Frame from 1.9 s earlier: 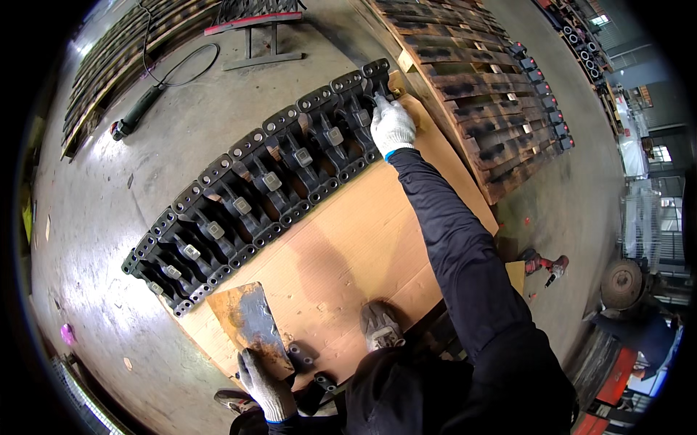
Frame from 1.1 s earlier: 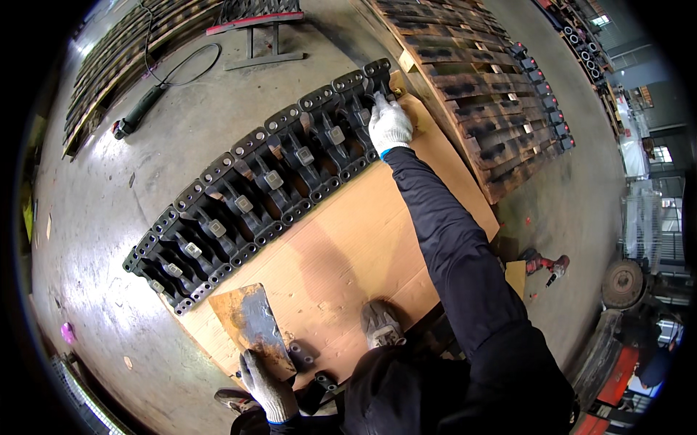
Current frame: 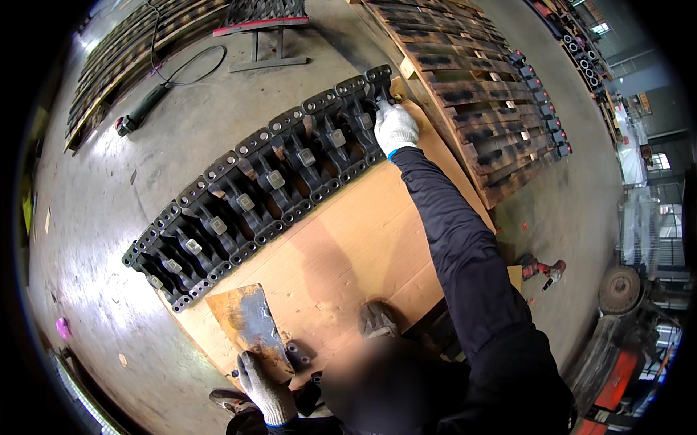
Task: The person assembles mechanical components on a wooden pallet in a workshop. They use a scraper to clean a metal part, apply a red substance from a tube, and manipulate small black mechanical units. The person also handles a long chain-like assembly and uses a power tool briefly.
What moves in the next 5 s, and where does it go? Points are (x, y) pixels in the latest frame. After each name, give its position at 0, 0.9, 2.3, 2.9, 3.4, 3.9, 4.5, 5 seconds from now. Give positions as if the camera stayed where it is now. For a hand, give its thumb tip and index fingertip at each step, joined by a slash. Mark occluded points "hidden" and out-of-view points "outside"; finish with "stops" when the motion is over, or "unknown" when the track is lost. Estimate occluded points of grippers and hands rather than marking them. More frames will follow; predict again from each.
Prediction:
wooden board smeared with gray putty: (249, 328) (251, 335) (251, 338) (258, 335) (266, 317) (254, 326) (222, 366) outside
small metal scraper blade: (382, 101) (384, 107) (382, 100) hidden hidden (299, 209) (243, 235) (314, 413)
left hand: (261, 364)/(244, 352) (248, 366)/(252, 355) (272, 385)/(249, 362) (258, 361)/(262, 355) (263, 344)/(273, 337) (259, 356)/(268, 350) (218, 388)/(233, 383) outside
right hand: (379, 113)/(380, 106) (382, 123)/(381, 112) (382, 109)/(382, 99) (384, 101)/(385, 93) (394, 92)/(394, 81) (312, 219)/(302, 205) (248, 250)/(254, 232) outside/(333, 419)

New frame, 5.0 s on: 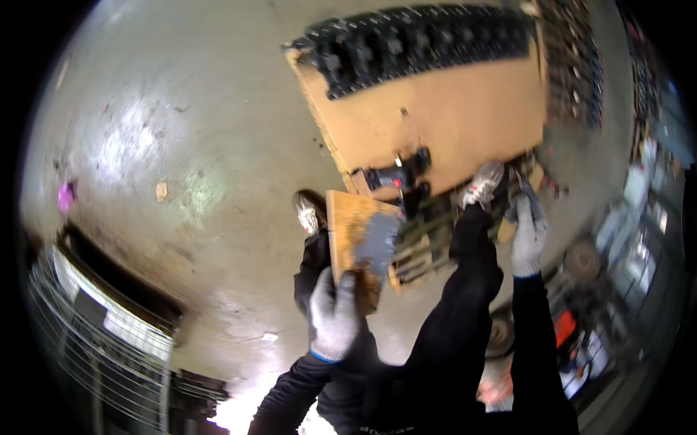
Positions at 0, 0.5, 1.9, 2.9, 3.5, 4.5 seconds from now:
wooden board smeared with gray putty: (360, 245) (237, 299) (312, 354) (268, 340) (262, 247) (412, 113)
small metal scraper blade: (518, 176) (454, 266) (361, 344) (336, 332) (339, 281) (411, 146)
left hand: (349, 273)/(356, 271) (244, 340)/(229, 317) (301, 368)/(305, 360) (251, 354)/(261, 346) (232, 276)/(243, 264) (413, 109)/(407, 89)
right hand: (524, 198)/(521, 184) (454, 279)/(456, 264) (364, 354)/(363, 344) (340, 344)/(342, 330) (338, 292)/(335, 287) (404, 146)/(403, 141)

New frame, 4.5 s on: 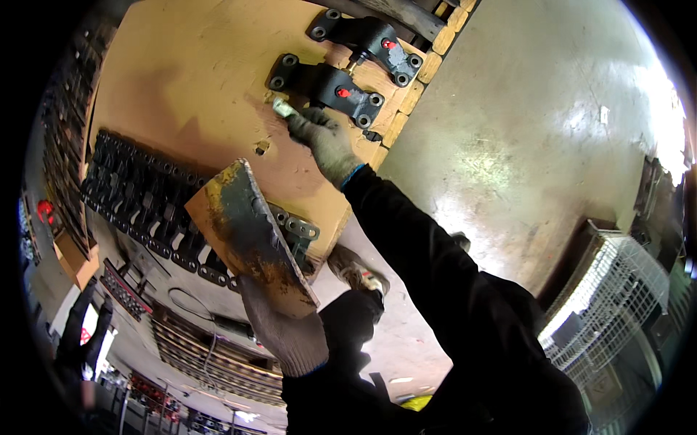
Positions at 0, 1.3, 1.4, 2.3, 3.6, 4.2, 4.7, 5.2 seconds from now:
wooden board smeared with gray putty: (248, 234) (280, 191) (288, 191) (306, 200) (316, 197) (299, 192) (279, 93) (280, 77)
small metal scraper blade: (284, 109) (385, 166) (389, 169) (346, 191) (334, 208) (366, 171) (370, 133) (366, 133)
left hand: (247, 285)/(240, 259) (275, 235)/(264, 204) (281, 233)/(268, 207) (301, 240)/(282, 216) (305, 227)/(303, 220) (291, 225)/(292, 202) (275, 115)/(277, 103) (282, 95)/(279, 84)
right hand: (291, 119)/(289, 120) (397, 181)/(385, 167) (405, 180)/(389, 164) (363, 199)/(358, 193) (348, 214)/(342, 210) (374, 184)/(368, 179) (376, 146)/(377, 140) (368, 151)/(371, 139)

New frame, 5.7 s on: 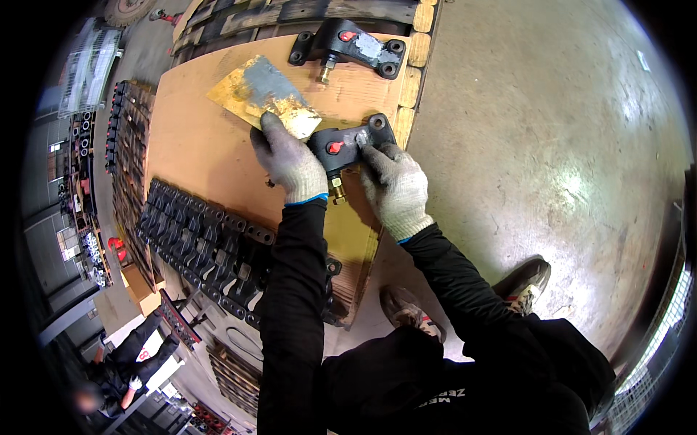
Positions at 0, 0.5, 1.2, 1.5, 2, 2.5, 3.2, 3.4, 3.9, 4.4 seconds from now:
small metal scraper blade: (363, 142) (368, 139) (361, 138) (357, 141) (348, 147) (369, 134) (354, 140) (350, 142) (368, 133) (361, 137)
right hand: (367, 170)/(366, 148) (377, 157)/(379, 144) (370, 171)/(367, 149) (370, 175)/(362, 148) (362, 175)/(351, 155) (379, 158)/(377, 143) (361, 173)/(361, 149) (359, 175)/(356, 151) (378, 153)/(378, 139) (374, 155)/(372, 143)

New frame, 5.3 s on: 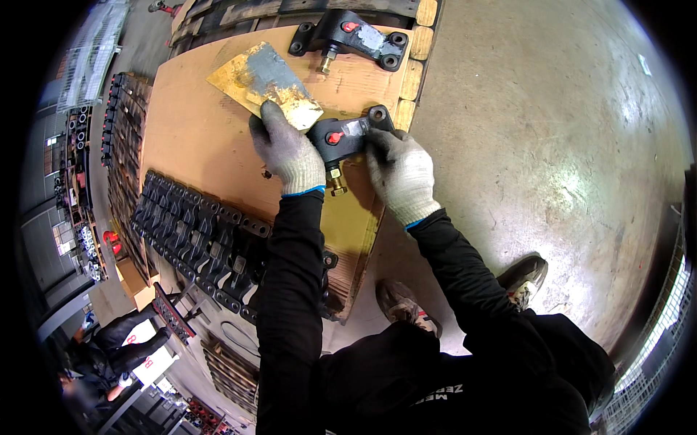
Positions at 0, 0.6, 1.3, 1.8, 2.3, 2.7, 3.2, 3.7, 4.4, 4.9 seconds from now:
small metal scraper blade: (365, 128) (349, 135) (365, 124) (364, 124) (344, 129) (366, 125) (365, 122) (355, 127) (367, 123) (368, 126)
right hand: (374, 151)/(373, 137) (359, 168)/(354, 144) (375, 152)/(372, 129) (373, 149)/(370, 132) (355, 156)/(353, 139) (376, 149)/(375, 133) (377, 146)/(374, 126) (361, 157)/(356, 133) (378, 145)/(375, 129) (377, 152)/(375, 135)

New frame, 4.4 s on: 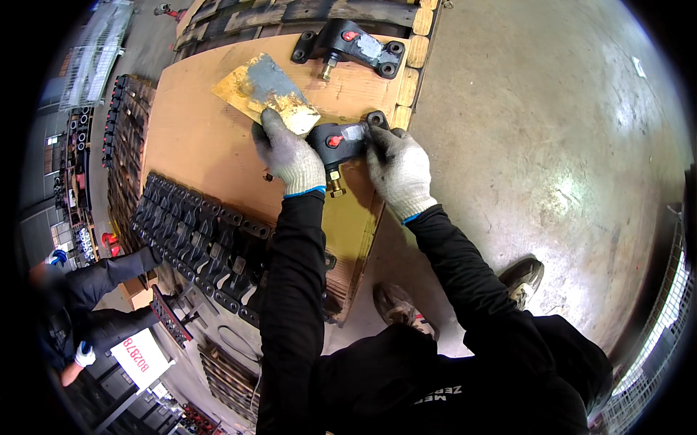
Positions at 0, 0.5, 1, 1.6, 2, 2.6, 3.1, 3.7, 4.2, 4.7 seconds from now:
wooden board smeared with gray putty: (266, 95) (265, 96) (265, 94) (264, 94) (253, 126) (277, 184) (290, 184) (335, 166) (380, 157) (354, 168)
small metal scraper blade: (365, 128) (366, 132) (360, 131) (352, 133) (402, 122) (305, 171) (345, 171) (418, 133) (478, 105) (419, 120)
left hand: (267, 110)/(266, 108) (266, 110)/(269, 107) (266, 111)/(269, 107) (262, 112)/(263, 111) (249, 147)/(259, 133) (284, 224)/(285, 195) (276, 220)/(295, 191) (325, 207)/(334, 170) (355, 195)/(376, 181) (318, 206)/(348, 180)
right hand: (375, 150)/(372, 134) (374, 157)/(372, 141) (370, 152)/(368, 134) (365, 151)/(364, 135) (401, 144)/(398, 133) (356, 187)/(330, 165) (388, 183)/(359, 173) (458, 133)/(451, 114) (480, 125)/(465, 126) (442, 135)/(428, 132)

